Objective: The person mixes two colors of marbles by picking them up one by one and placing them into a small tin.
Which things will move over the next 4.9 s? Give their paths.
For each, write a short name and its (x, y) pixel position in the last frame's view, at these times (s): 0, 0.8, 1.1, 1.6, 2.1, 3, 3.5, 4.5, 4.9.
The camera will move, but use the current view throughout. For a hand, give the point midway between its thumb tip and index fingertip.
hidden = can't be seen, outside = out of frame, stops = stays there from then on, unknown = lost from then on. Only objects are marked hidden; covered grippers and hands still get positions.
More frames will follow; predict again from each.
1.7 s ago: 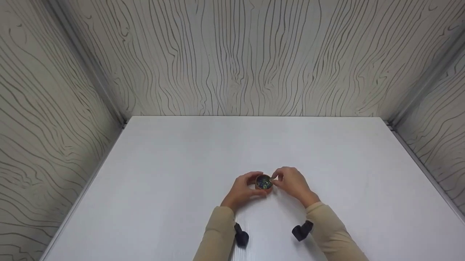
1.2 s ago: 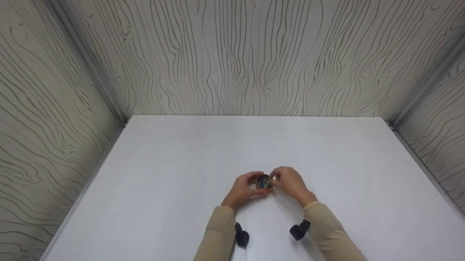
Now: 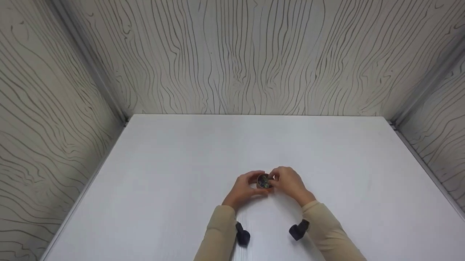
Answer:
right hand: (275, 187) (279, 187) (282, 185) (286, 184) (290, 183) (296, 186) (298, 188) stops

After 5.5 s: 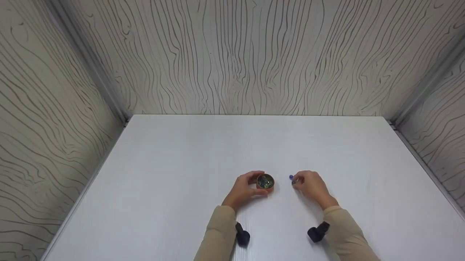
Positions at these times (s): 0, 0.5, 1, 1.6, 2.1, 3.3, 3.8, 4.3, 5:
dark blue glass marble: (294, 182) (292, 183) (292, 182) (289, 181) (285, 180) (276, 180) (273, 179) stops
right hand: (299, 190) (298, 191) (298, 190) (294, 188) (290, 187) (280, 186) (278, 187) stops

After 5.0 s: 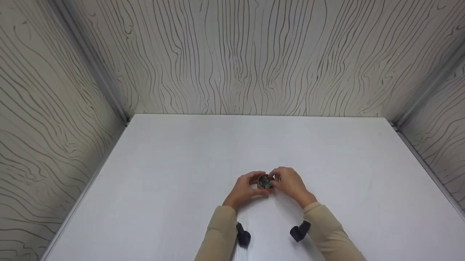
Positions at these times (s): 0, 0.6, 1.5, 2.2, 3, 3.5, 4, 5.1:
right hand: (276, 186) (277, 187) (280, 186) (288, 183) (295, 179) (299, 180) (302, 180) (302, 183)

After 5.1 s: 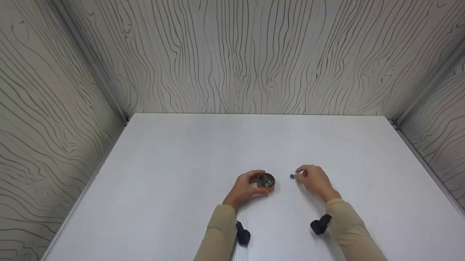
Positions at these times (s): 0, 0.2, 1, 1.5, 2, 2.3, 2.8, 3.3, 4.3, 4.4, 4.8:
pale yellow glass marble: (297, 176) (297, 176) (297, 176) (297, 176) (298, 176) (296, 177) (293, 179) (288, 179) (281, 180) (279, 180) (275, 180)
right hand: (302, 181) (303, 182) (302, 183) (303, 183) (302, 183) (302, 184) (298, 185) (293, 186) (286, 187) (285, 187) (281, 187)

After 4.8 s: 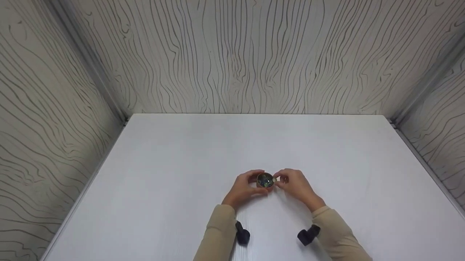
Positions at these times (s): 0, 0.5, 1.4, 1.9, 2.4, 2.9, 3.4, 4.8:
right hand: (281, 186) (277, 185) (273, 187) (271, 188) (270, 187) (271, 187) (272, 186) (281, 185)

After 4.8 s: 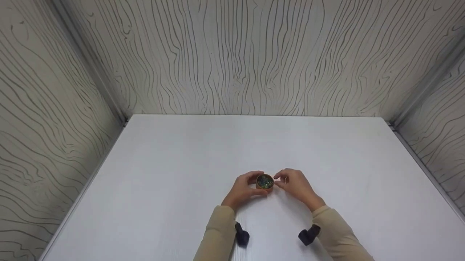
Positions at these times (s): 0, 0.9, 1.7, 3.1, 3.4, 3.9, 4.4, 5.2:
right hand: (281, 186) (289, 185) (295, 182) (298, 184) (297, 184) stops

